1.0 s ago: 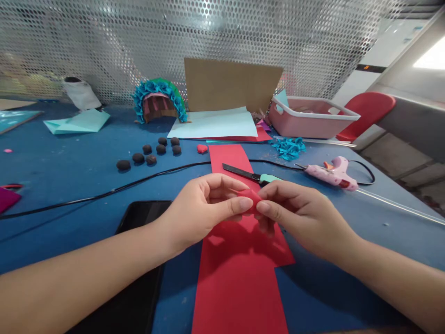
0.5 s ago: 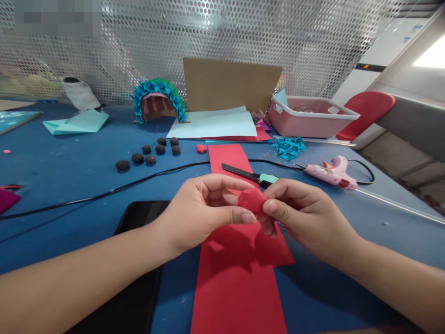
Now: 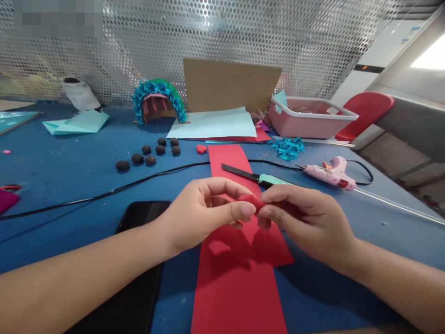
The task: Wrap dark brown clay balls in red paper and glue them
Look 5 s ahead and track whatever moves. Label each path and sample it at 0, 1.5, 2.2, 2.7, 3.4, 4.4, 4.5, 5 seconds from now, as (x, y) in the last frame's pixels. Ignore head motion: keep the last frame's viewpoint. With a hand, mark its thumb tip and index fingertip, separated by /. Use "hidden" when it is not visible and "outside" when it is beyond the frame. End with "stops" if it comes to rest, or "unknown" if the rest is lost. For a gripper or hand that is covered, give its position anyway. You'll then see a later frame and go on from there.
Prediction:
red paper-wrapped clay ball: (252, 204) (248, 192) (232, 177) (232, 171) (232, 180) (232, 179) stops
pink hot glue gun: (333, 175) (333, 175) (343, 168) (324, 194) (299, 209) (305, 217) stops
left hand: (259, 207)/(253, 204) (248, 200)/(243, 190) (233, 181)/(227, 171) (233, 177)/(223, 171) (236, 189)/(235, 173) (237, 186)/(228, 182) (236, 185)/(227, 180) (234, 182)/(226, 178)
right hand: (259, 207)/(261, 212) (291, 176)/(275, 174) (348, 158)/(345, 151) (295, 181)/(295, 173) (294, 194)/(292, 199) (298, 203)/(298, 203) stops

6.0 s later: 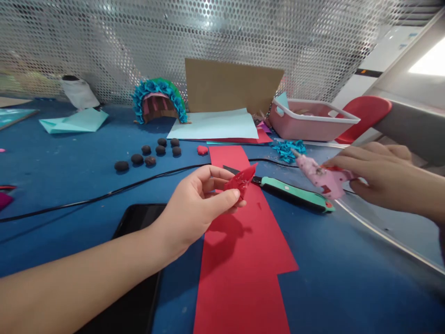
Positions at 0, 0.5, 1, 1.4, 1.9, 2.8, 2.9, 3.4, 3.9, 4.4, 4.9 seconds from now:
red paper-wrapped clay ball: (240, 183) (259, 207) (257, 211) (253, 212) (257, 205) (248, 210) (248, 210) (256, 208) (255, 202) (272, 210) (266, 211)
pink hot glue gun: (323, 176) (315, 185) stops
left hand: (242, 188)/(235, 182) (258, 217)/(256, 206) (258, 221)/(255, 211) (260, 220)/(266, 212) (258, 206)/(261, 202) (254, 207)/(255, 208) (254, 206)/(255, 207) (264, 213)/(262, 196) (263, 207)/(263, 188) (281, 229)/(280, 207) (279, 226)/(260, 213)
right hand: (349, 175)/(322, 171) (292, 202)/(272, 191) (276, 208)/(266, 223) (275, 213)/(268, 227) (273, 204)/(263, 207) (267, 219)/(254, 217) (266, 217)/(252, 216) (272, 212)/(261, 209) (273, 219)/(255, 203) (281, 216)/(275, 214) (282, 217)/(273, 214)

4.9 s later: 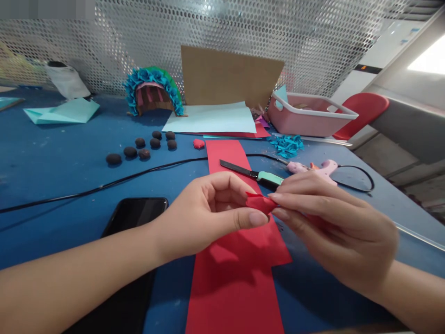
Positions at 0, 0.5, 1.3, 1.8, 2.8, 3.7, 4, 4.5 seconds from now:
red paper-wrapped clay ball: (261, 204) (258, 207) (261, 204) (261, 203) (260, 207) (264, 214) stops
left hand: (273, 220)/(254, 206) (270, 228)/(256, 205) (265, 214)/(267, 210) (263, 208)/(261, 204) (261, 196)/(265, 195) (270, 209)/(272, 204) (269, 212)/(266, 208) (269, 217)/(273, 203)
right hand: (277, 211)/(268, 207) (266, 214)/(264, 212) (263, 209)/(267, 205) (262, 203)/(263, 208) (263, 215)/(270, 229) (270, 217)/(279, 224) (271, 215)/(271, 219) (283, 207)/(279, 216)

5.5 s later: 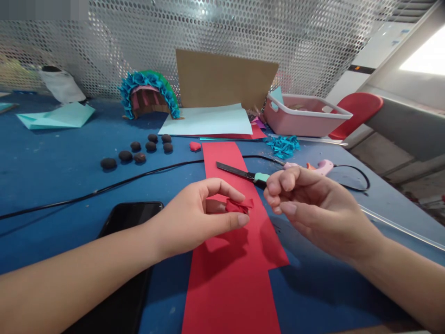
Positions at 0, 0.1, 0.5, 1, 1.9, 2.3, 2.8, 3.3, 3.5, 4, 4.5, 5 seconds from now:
red paper-wrapped clay ball: (238, 207) (237, 216) (237, 215) (235, 197) (222, 179) (223, 182) (226, 186) (230, 191) (230, 191) (230, 190) stops
pink hot glue gun: (313, 169) (313, 169) (313, 169) (313, 169) (367, 178) (297, 222) (297, 225) (308, 228) (309, 228) (312, 227) (313, 226) (302, 197)
left hand: (255, 220)/(241, 206) (257, 229)/(242, 214) (254, 226)/(243, 211) (248, 204)/(241, 198) (233, 186)/(225, 175) (234, 189)/(228, 174) (238, 193)/(234, 177) (240, 199)/(241, 184) (240, 201)/(240, 184) (240, 199)/(240, 183) (239, 196)/(240, 181) (239, 194)/(237, 182)
right hand: (276, 207)/(291, 193) (275, 206)/(290, 197) (279, 202)/(283, 197) (321, 165)/(310, 155) (311, 170)/(323, 167) (295, 198)/(286, 202) (296, 200)/(285, 199) (304, 195)/(298, 201) (306, 196)/(302, 200) (308, 193)/(307, 201) (309, 193)/(309, 202) (308, 193)/(305, 184)

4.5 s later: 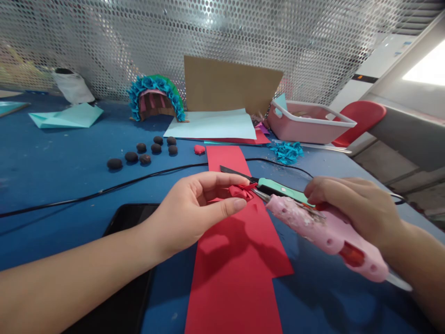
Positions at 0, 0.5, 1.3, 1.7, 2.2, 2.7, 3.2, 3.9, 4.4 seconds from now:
red paper-wrapped clay ball: (242, 192) (239, 192) (240, 190) (244, 194) (257, 211) (262, 216) (258, 218) (257, 211) (208, 161)
pink hot glue gun: (328, 234) (314, 204) (369, 163) stops
left hand: (251, 201)/(251, 185) (251, 199)/(247, 186) (250, 194)/(247, 190) (257, 199)/(250, 196) (269, 217)/(264, 209) (269, 224)/(269, 217) (266, 211)/(260, 210) (270, 220)/(269, 208) (217, 149)/(218, 158)
right hand: (319, 200)/(319, 209) (317, 200)/(314, 191) (343, 164)/(344, 171) (293, 191)/(292, 203) (278, 220)/(271, 209) (277, 219)/(271, 220) (272, 225)/(267, 207) (280, 218)/(259, 211) (291, 193)/(281, 183)

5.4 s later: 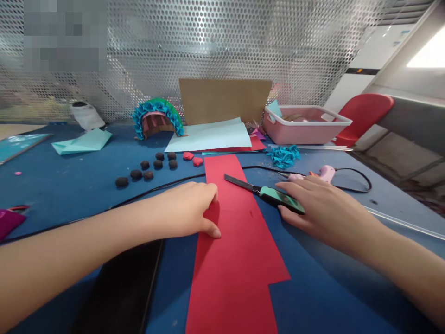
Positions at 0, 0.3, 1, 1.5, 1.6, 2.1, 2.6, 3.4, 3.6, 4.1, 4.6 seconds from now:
short red paper strip: (231, 278) (223, 234) (239, 239) (243, 226) (244, 225) (231, 216) (227, 220) (227, 223) (228, 221) (220, 217) (220, 214)
left hand: (221, 234)/(213, 210) (221, 193)/(212, 194) (237, 272)/(230, 202) outside/(254, 272) outside/(252, 266) outside/(243, 257) (215, 237)/(228, 205) (232, 253)/(233, 211) (233, 259)/(233, 211) (227, 263)/(229, 210) (214, 255)/(212, 196)
right hand: (282, 202)/(278, 193) (281, 194)/(279, 184) (272, 226)/(255, 219) (267, 188)/(253, 186) (264, 185)/(252, 183) (258, 190)/(245, 186) (246, 238)/(232, 234) (246, 243)/(231, 238) (247, 225)/(233, 220) (234, 213)/(224, 200) (265, 213)/(265, 211)

